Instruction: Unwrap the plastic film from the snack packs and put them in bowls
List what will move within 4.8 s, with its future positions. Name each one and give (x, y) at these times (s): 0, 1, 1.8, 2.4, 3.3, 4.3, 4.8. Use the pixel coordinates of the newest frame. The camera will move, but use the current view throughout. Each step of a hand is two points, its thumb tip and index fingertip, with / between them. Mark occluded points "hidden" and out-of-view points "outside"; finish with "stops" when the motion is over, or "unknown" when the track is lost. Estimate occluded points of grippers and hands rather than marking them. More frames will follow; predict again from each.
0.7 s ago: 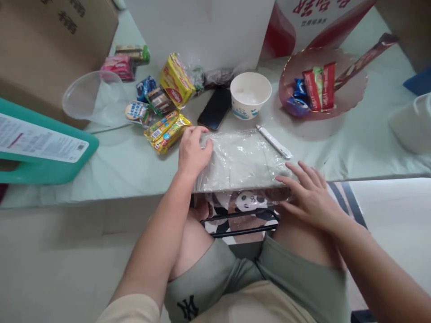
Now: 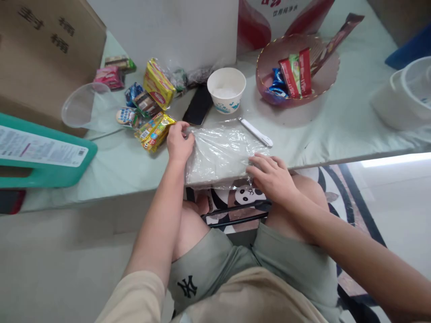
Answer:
clear plastic film: (221, 154) (218, 158) (222, 161) (209, 155) (219, 153) (215, 143) (219, 143)
left hand: (190, 135)/(190, 126) (188, 140)/(188, 125) (183, 134)/(182, 131) (190, 147)/(183, 142) (231, 177)/(232, 161) (169, 141)/(168, 143) (183, 147)/(179, 140)
right hand: (254, 174)/(246, 171) (255, 177)/(244, 169) (266, 174)/(259, 172) (231, 147)/(227, 142) (260, 180)/(252, 178) (256, 131)/(254, 131) (252, 133)/(253, 139)

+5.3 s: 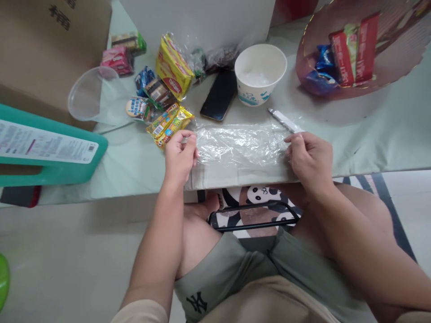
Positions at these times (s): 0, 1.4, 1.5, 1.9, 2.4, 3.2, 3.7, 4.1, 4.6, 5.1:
clear plastic film: (241, 145) (239, 141) (240, 142) (239, 145) (244, 154) (250, 172) (258, 142) (256, 140) (257, 147) (265, 153)
left hand: (197, 133)/(195, 137) (195, 136)/(192, 123) (200, 136)/(197, 126) (267, 178)/(271, 166) (242, 155)/(242, 160) (231, 159)/(236, 155) (235, 175)/(251, 156) (248, 166)/(250, 162) (243, 154)/(241, 137) (248, 157)/(251, 144)
right hand: (291, 135)/(285, 147) (255, 168)/(254, 161) (261, 162)/(259, 157) (286, 144)/(285, 139) (294, 157)/(287, 136) (261, 176)/(256, 165) (276, 149)/(276, 164) (275, 149)/(274, 142) (273, 153)/(276, 135) (290, 162)/(281, 149)

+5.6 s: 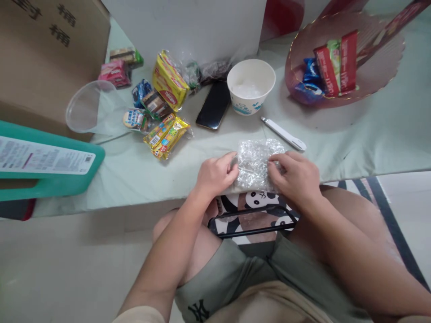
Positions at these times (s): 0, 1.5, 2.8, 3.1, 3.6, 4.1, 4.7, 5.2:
clear plastic film: (257, 164) (251, 165) (262, 171) (256, 168) (263, 175) (256, 164) (258, 157) hidden
left hand: (232, 165)/(237, 154) (234, 173)/(231, 176) (247, 161)/(254, 165) (254, 164)/(247, 160) (257, 167)/(252, 165) (254, 172)/(245, 165) (235, 142)/(234, 142) (228, 137)/(232, 146)
right hand: (271, 161)/(268, 162) (267, 169)/(265, 167) (267, 165)/(259, 171) (260, 166)/(257, 169) (261, 174)/(261, 167) (253, 173)/(262, 160) (259, 162)/(266, 162) unknown

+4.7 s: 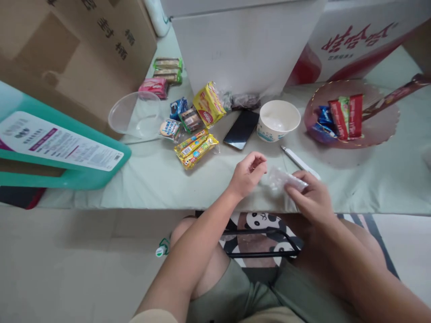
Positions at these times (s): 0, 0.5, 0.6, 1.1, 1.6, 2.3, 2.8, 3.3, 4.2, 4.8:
yellow Nabati wafer packs: (209, 104) (209, 104) (209, 104) (209, 104) (236, 82) (272, 161) (265, 162) (242, 147) (223, 135) (262, 163)
clear plastic film: hidden hidden hidden hidden (238, 75) (274, 162) (266, 161) (249, 144) (230, 132) (267, 159)
white utility knife: (300, 162) (300, 162) (300, 162) (300, 162) (300, 162) (300, 162) (300, 162) (291, 165) (270, 170) (305, 160)
left hand: (267, 164)/(264, 164) (265, 159)/(263, 167) (265, 158)/(263, 167) (259, 157)/(260, 167) (244, 150)/(242, 156) (280, 174)/(268, 158) (275, 159)/(266, 158) (252, 149)/(240, 138) (229, 134)/(230, 130) (262, 167)/(256, 150)

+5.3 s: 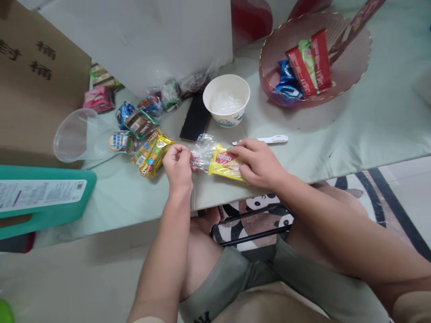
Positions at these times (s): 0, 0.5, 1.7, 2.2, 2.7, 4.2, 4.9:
yellow Nabati wafer packs: (227, 163) (224, 160) (223, 148) (219, 165) (219, 163) (230, 170) (257, 149)
clear plastic film: (204, 154) (208, 156) (217, 148) (223, 167) (222, 182) (240, 176) (224, 176)
left hand: (189, 153)/(187, 152) (178, 154)/(177, 154) (189, 168)/(191, 171) (193, 187)/(185, 199) (196, 169)/(180, 150) (210, 165)/(200, 166) (185, 149)/(180, 156)
right hand: (240, 163)/(225, 155) (259, 147)/(252, 153) (265, 147)/(260, 149) (289, 140)/(283, 145) (250, 182)/(243, 182) (232, 169)/(235, 139) (261, 155)/(276, 127)

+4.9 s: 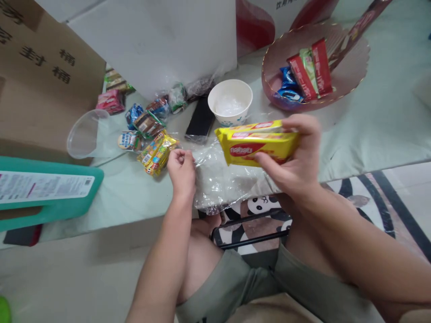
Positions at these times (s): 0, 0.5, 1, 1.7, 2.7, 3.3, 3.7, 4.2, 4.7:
yellow Nabati wafer packs: (257, 144) (279, 105) (294, 78) stops
clear plastic film: (226, 175) (238, 165) (238, 167) (224, 167) (235, 158) (232, 155) (220, 154) (233, 147) (243, 146)
left hand: (189, 148)/(184, 155) (195, 150)/(192, 154) (199, 150)/(194, 155) (178, 144)/(183, 150) (194, 149)/(184, 149) (180, 146)/(171, 146) (172, 140)/(163, 144) (183, 143)/(174, 149) (177, 140)/(184, 148)

